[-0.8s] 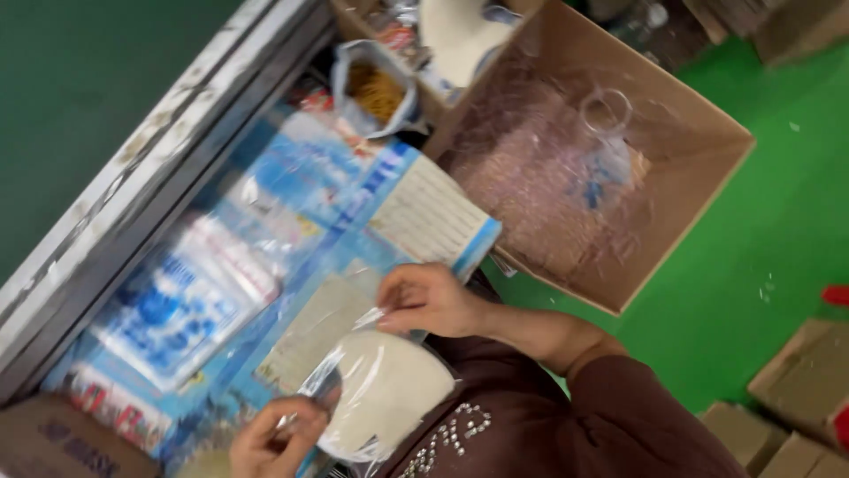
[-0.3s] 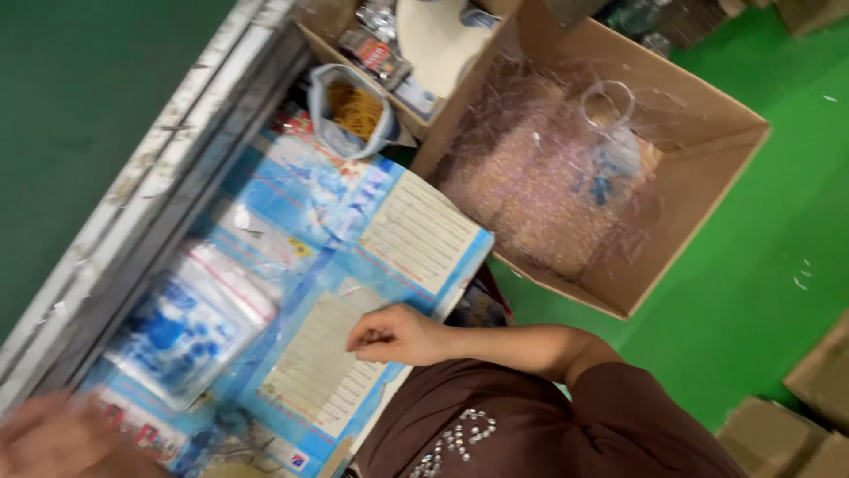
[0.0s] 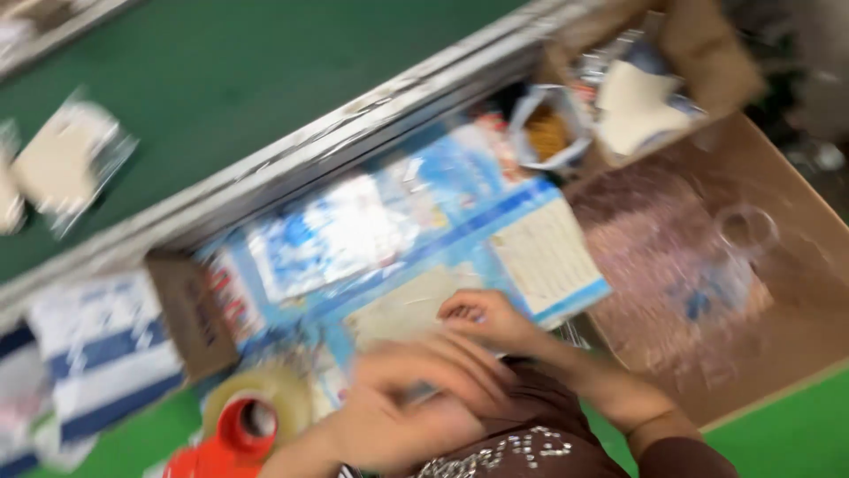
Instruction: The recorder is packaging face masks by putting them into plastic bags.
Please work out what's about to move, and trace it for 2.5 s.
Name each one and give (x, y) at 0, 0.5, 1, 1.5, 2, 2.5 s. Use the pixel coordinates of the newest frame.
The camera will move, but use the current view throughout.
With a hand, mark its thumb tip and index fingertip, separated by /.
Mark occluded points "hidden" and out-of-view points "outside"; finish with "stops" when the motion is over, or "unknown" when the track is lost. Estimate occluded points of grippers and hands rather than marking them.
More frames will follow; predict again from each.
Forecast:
left hand: (472, 424)/(479, 413) (500, 440)/(506, 432) (513, 310)/(504, 309) (513, 315)/(510, 312) stops
right hand: (448, 325)/(442, 316) (336, 8)/outside (355, 73)/(357, 47) (366, 78)/(367, 54) (376, 83)/(379, 53) outside

